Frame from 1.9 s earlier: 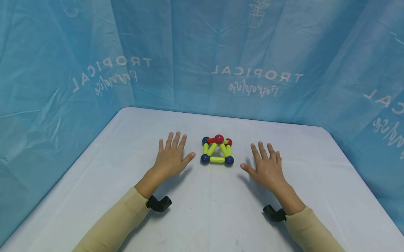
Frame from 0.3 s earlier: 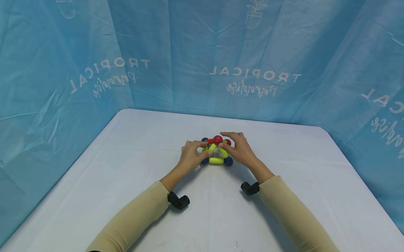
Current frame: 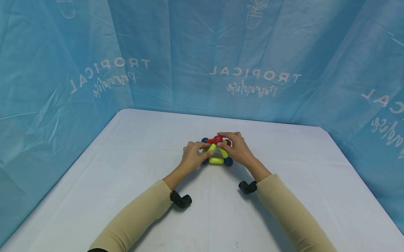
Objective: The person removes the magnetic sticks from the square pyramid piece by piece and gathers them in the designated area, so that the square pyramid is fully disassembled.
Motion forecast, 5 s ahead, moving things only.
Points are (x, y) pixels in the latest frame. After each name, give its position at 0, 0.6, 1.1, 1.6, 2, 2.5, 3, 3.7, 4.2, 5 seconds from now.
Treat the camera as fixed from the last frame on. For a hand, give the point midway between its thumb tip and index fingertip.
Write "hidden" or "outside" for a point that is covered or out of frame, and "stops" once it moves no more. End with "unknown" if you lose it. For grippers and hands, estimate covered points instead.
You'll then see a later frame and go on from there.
magnetic stick-and-ball structure: (217, 152) (219, 156) (223, 169) stops
red magnetic ball: (218, 139) (220, 144) (225, 156) stops
red magnetic stick: (211, 141) (212, 145) (216, 157) (217, 159) stops
yellow-green magnetic stick: (211, 149) (214, 153) (217, 166) (218, 170) (216, 169) (211, 170) (214, 173) (216, 176) (218, 176) (223, 178)
left hand: (207, 149) (210, 154) (214, 167) (215, 171) (214, 172) (208, 173) (210, 176) (213, 158) (216, 160) (213, 162)
right hand: (213, 139) (215, 144) (219, 156) stops

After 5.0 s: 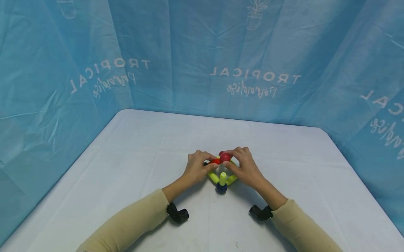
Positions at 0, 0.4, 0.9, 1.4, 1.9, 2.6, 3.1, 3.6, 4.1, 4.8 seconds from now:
magnetic stick-and-ball structure: (222, 172) (223, 170) (223, 170) (224, 171) (224, 171) (223, 172) (222, 172) (218, 173) (208, 170) (199, 166)
red magnetic ball: (225, 158) (230, 153) (231, 146) (229, 145) (229, 146) (228, 145) (226, 147) (232, 145) (240, 151) (236, 162)
yellow-green magnetic stick: hidden hidden (222, 153) (221, 153) (221, 152) (220, 152) (219, 154) (209, 152) (197, 149) (189, 145)
red magnetic stick: (215, 162) (208, 159) (208, 167) (211, 171) (210, 174) (210, 174) (209, 176) (205, 177) (193, 172) (183, 168)
yellow-green magnetic stick: (223, 178) (224, 177) (233, 178) (238, 178) (238, 178) (238, 178) (237, 180) (232, 179) (220, 176) (210, 171)
left hand: (213, 162) (206, 159) (205, 167) (208, 168) (212, 152) (218, 153) (216, 154) (206, 153) (195, 150) (186, 146)
right hand: (219, 158) (223, 153) (227, 145) (226, 143) (224, 144) (222, 145) (221, 146) (226, 145) (233, 149) (231, 162)

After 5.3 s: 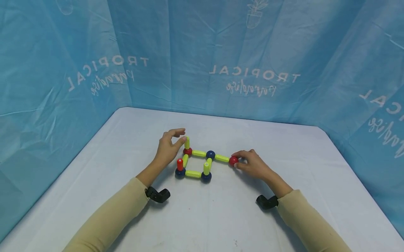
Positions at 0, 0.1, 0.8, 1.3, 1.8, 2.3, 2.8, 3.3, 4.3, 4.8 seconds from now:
magnetic stick-and-ball structure: (196, 164) (196, 164) (196, 167) (197, 170) (195, 170) (195, 170) (195, 170) (194, 170) (203, 170) (203, 168)
red magnetic ball: (234, 161) (233, 161) (234, 162) (234, 160) (232, 159) (233, 160) (241, 155) (241, 142) (241, 137) (241, 137)
left hand: (183, 134) (186, 131) (220, 137) (218, 153) (217, 156) (216, 158) (215, 156) (215, 157) (222, 156) (220, 134)
right hand: (229, 162) (229, 161) (229, 161) (229, 160) (228, 158) (226, 159) (235, 154) (236, 141) (240, 136) (238, 135)

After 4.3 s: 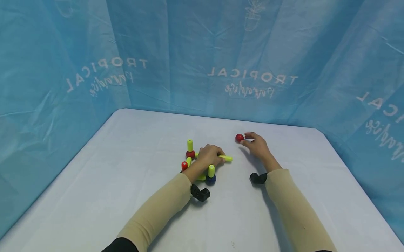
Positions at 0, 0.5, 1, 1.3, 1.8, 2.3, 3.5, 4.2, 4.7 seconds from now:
magnetic stick-and-ball structure: (201, 171) (201, 169) (201, 169) (200, 166) (204, 168) (222, 174) (227, 181) (230, 186) (232, 186)
yellow-green magnetic stick: (190, 145) (190, 144) (190, 144) (190, 144) (194, 146) (210, 153) (203, 164) (206, 167) (192, 152)
red magnetic stick: (184, 166) (185, 167) (185, 168) (185, 168) (190, 170) (208, 178) (214, 184) (218, 189) (217, 188)
yellow-green magnetic stick: (211, 171) (212, 171) (212, 171) (212, 171) (217, 173) (237, 180) (243, 187) (247, 192) (246, 192)
left hand: (220, 158) (218, 135) (193, 139) (189, 143) (192, 147) (208, 152) (200, 164) (203, 168) (188, 151)
right hand: (239, 138) (236, 137) (208, 149) (202, 155) (205, 158) (220, 164) (219, 166) (213, 170) (215, 168)

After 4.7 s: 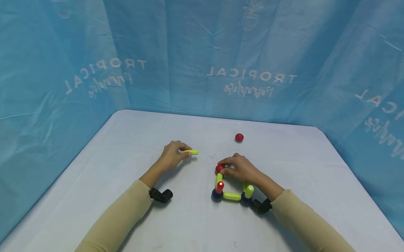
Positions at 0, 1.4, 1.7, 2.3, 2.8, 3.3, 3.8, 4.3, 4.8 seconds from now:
magnetic stick-and-ball structure: (232, 185) (230, 185) (230, 186) (228, 185) (226, 184) (222, 181) (222, 181) (224, 180) (229, 183)
yellow-green magnetic stick: (192, 152) (202, 132) stops
red magnetic stick: (220, 188) (220, 188) (220, 188) (215, 185) (208, 168) (212, 156) (213, 156) (207, 157) (204, 164)
yellow-green magnetic stick: (249, 191) (249, 191) (249, 191) (249, 191) (224, 194) (208, 182) (208, 182) (211, 182) (217, 185)
left hand: (188, 151) (197, 130) (205, 163) (214, 188) (207, 170) (210, 158) (212, 156) (206, 156) (199, 164)
right hand: (215, 168) (214, 168) (213, 168) (212, 167) (224, 168) (231, 172) (219, 168) (221, 169) (226, 171)

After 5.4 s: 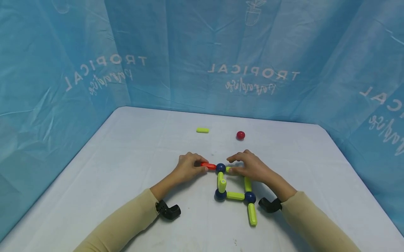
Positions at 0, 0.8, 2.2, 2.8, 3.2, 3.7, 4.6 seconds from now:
magnetic stick-and-ball structure: (234, 183) (235, 185) (235, 186) (235, 186) (234, 185) (235, 185) (222, 183)
red magnetic stick: (209, 166) (210, 167) (202, 134) stops
yellow-green magnetic stick: (222, 186) (221, 186) (221, 186) (221, 186) (221, 186) (221, 185) (210, 159)
left hand: (204, 166) (205, 166) (197, 132) (202, 143) (213, 181) (220, 188) (208, 160)
right hand: (223, 166) (216, 167) (217, 167) (217, 168) (216, 167) (217, 168) (232, 171)

